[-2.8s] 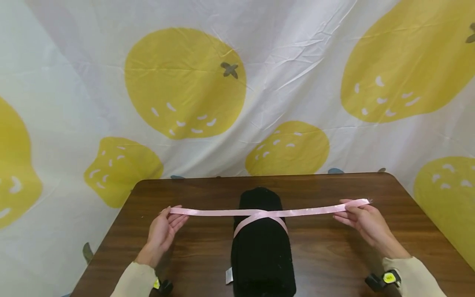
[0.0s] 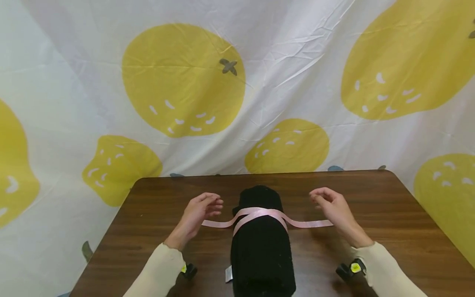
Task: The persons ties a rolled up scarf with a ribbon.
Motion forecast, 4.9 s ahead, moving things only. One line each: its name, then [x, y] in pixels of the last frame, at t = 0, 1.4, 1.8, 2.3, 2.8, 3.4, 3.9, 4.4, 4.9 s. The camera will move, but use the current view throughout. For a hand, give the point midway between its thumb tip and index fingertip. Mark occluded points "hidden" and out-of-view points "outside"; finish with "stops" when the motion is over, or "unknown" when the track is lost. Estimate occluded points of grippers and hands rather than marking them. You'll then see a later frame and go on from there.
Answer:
left hand: [222, 195] [255, 204] [255, 206] [254, 208] [257, 209] [255, 209] [254, 211] [251, 211] [247, 215]
right hand: [310, 192] [269, 206] [269, 209] [269, 210] [269, 213] [267, 210] [266, 212] [270, 209] [274, 213]

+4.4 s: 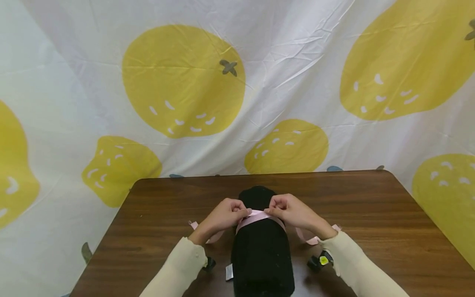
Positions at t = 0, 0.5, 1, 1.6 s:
left hand: [251, 211] [247, 215] [242, 220] [240, 225]
right hand: [270, 210] [274, 213] [279, 217] [281, 223]

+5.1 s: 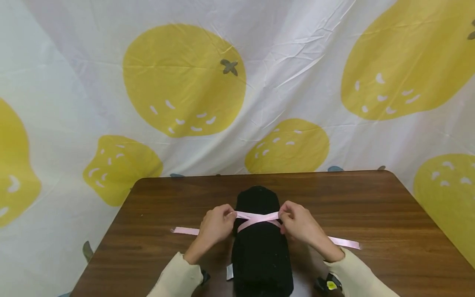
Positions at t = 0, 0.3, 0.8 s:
left hand: [239, 211] [241, 206] [243, 201]

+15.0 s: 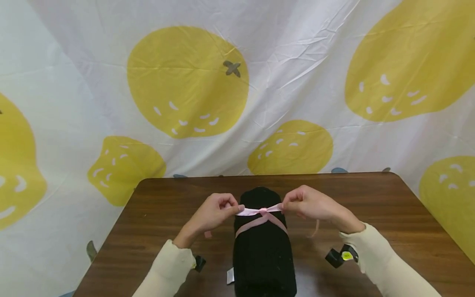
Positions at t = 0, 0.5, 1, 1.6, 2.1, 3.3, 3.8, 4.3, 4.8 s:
left hand: [243, 207] [240, 207] [238, 208] [233, 208] [228, 211] [223, 217] [215, 219] [205, 219] [197, 218]
right hand: [283, 207] [286, 207] [290, 209] [294, 211] [297, 214] [297, 223] [305, 221] [318, 217] [329, 211]

